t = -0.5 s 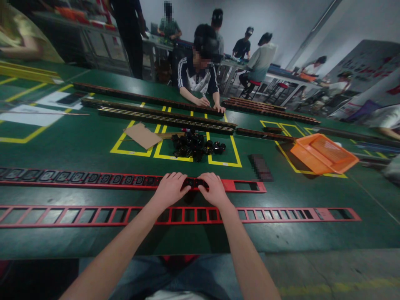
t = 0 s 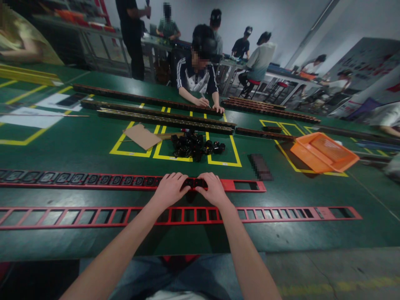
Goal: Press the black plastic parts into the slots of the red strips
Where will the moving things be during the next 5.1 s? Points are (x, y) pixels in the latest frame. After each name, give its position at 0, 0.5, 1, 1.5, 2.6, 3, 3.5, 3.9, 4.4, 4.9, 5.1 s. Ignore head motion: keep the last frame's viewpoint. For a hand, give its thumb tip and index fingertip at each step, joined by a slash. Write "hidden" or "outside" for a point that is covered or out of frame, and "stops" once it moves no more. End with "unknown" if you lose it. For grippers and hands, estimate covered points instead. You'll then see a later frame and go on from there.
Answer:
small black plastic part: hidden hidden hidden hidden hidden (201, 163) (203, 164) (204, 164) (209, 159) (217, 170) (216, 172)
right hand: (197, 187)/(197, 181) (197, 187)/(198, 180) (197, 187)/(197, 181) (202, 181)/(201, 171) (199, 163)/(200, 157) (197, 165)/(199, 161) (201, 167)/(200, 162) (204, 167)/(201, 157) (208, 164)/(210, 152) (214, 175)/(215, 166) (212, 174)/(215, 169)

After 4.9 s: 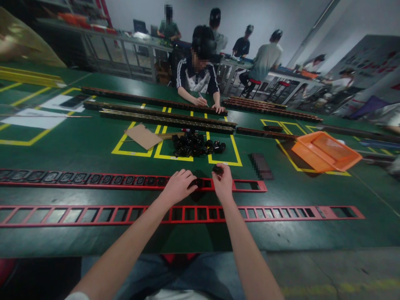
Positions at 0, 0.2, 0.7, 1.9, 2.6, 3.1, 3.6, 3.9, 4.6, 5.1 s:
small black plastic part: (217, 170) (216, 172) (217, 177) (211, 182) stops
right hand: (214, 175)/(216, 165) (212, 173)/(215, 168) (212, 180)/(214, 170) (209, 187)/(206, 178) (208, 187)/(204, 177) (208, 186)/(204, 175) (208, 188)/(204, 178) stops

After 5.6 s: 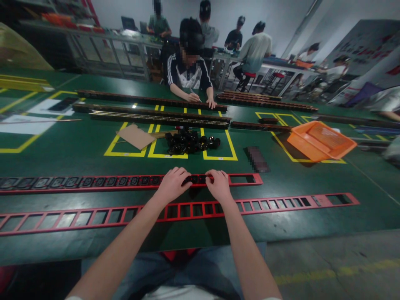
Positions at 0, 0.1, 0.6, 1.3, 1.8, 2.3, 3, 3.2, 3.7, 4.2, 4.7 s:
red slotted strip filled with black parts: (117, 182) (117, 182) (117, 182) (117, 182) (117, 182) (117, 182) (123, 180) (128, 180) (126, 180) (122, 181) (125, 179)
left hand: (190, 182)/(191, 177) (190, 182)/(191, 177) (190, 183)/(191, 177) (190, 183)/(191, 176) (189, 183)/(191, 177) (189, 182)/(189, 176) (189, 181)/(189, 174) (189, 181)/(189, 174) (189, 180)/(189, 174) (183, 183)/(183, 172) (141, 186)/(135, 176)
right hand: (208, 178)/(205, 176) (208, 177)/(205, 175) (204, 180)/(201, 176) (200, 182)/(199, 175) (198, 182)/(196, 177) (201, 181)/(199, 176) (213, 179)/(211, 174) (218, 178)/(215, 173) (215, 179)/(213, 171) (212, 181)/(212, 171) (212, 181)/(213, 171)

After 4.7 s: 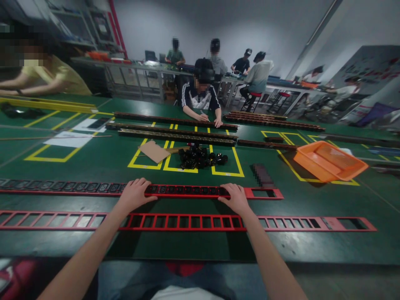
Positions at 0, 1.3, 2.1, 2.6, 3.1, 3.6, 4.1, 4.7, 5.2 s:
red slotted strip filled with black parts: (144, 190) (139, 189) (154, 188) (162, 189) (163, 190) (166, 188) (167, 183) (168, 179) (168, 179)
left hand: (156, 197)/(152, 187) (152, 197)/(147, 187) (174, 198)/(167, 188) (182, 198)/(178, 186) (151, 198)/(150, 184) (157, 196)/(157, 186) (163, 190)/(161, 180) (156, 231)/(157, 212) (151, 223)/(154, 209)
right hand: (220, 196)/(220, 187) (203, 198)/(205, 187) (214, 198)/(214, 186) (196, 198)/(196, 187) (211, 199)/(210, 189) (229, 199)/(227, 189) (231, 193)/(229, 183) (218, 229)/(217, 212) (221, 225)/(216, 211)

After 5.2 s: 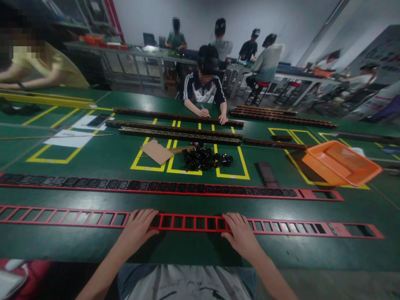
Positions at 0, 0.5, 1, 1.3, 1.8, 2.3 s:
empty red slotted strip: (186, 223) (181, 210) (178, 205) (178, 204) (181, 206) (177, 207)
left hand: (156, 227)/(158, 213) (158, 214)/(160, 201) (147, 209)/(149, 198) (156, 210)/(157, 197) (169, 209)/(161, 212) (156, 229)/(149, 234)
right hand: (225, 230)/(220, 216) (222, 215)/(218, 201) (210, 211)/(207, 198) (208, 211)/(206, 198) (218, 205)/(220, 207) (225, 225)/(225, 231)

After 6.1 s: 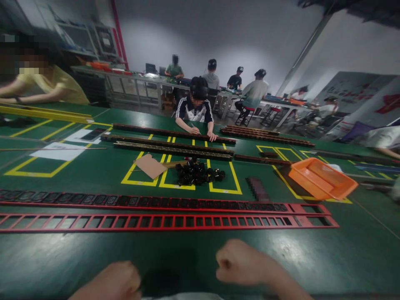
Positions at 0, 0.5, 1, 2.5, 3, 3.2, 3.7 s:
handful of black plastic parts: (196, 176) (196, 176) (196, 176) (195, 175) (189, 173) (187, 173) (191, 182)
left hand: (153, 267)/(151, 269) (190, 226)/(189, 220) stops
right hand: (214, 252)/(215, 251) (198, 184)/(197, 179) (201, 186)/(199, 178) (197, 180)/(197, 173) (178, 167)/(183, 160) (174, 171)/(178, 163) (181, 183)/(182, 175)

